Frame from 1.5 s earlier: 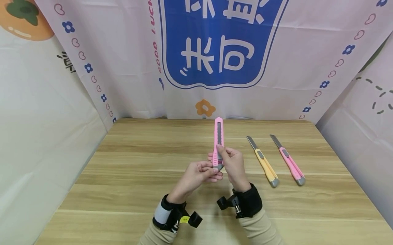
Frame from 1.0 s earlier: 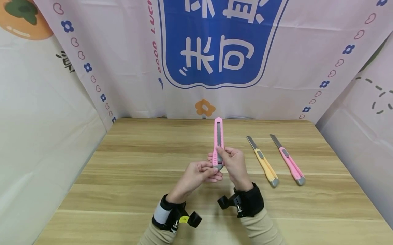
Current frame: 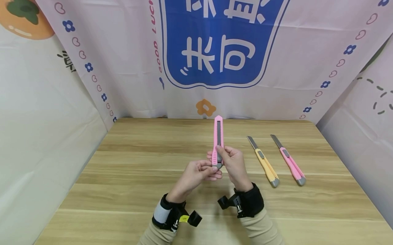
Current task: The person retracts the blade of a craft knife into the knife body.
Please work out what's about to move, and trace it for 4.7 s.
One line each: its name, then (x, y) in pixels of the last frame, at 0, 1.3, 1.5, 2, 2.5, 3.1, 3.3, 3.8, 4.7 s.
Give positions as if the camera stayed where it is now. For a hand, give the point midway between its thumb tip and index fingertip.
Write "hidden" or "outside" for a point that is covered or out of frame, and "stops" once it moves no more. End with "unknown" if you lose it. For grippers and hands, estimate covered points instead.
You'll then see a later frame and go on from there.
pink craft knife: (218, 143) (218, 142) (218, 141) (220, 141) (223, 143) (237, 150) (238, 156) (236, 164) (237, 165)
right hand: (209, 146) (206, 150) (207, 148) (211, 147) (216, 149) (231, 157) (233, 164) (233, 173) (232, 175)

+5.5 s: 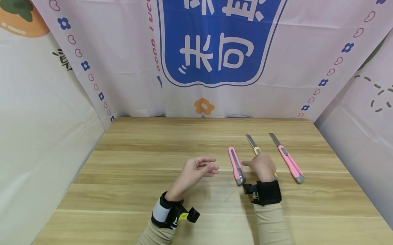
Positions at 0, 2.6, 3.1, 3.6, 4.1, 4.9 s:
yellow craft knife: (259, 152) (263, 156) (254, 147) (236, 142) (219, 145) (219, 146)
right hand: (242, 165) (258, 166) (247, 156) (229, 150) (213, 155) (213, 152)

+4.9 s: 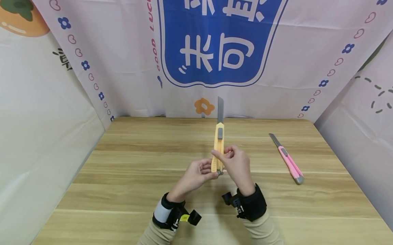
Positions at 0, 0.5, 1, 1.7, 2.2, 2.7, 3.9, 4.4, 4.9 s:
yellow craft knife: (219, 147) (222, 153) (225, 158) stops
left hand: (213, 169) (216, 174) (219, 179) stops
right hand: (213, 152) (215, 143) (217, 143) (218, 144) (217, 144) (218, 143) (216, 144) stops

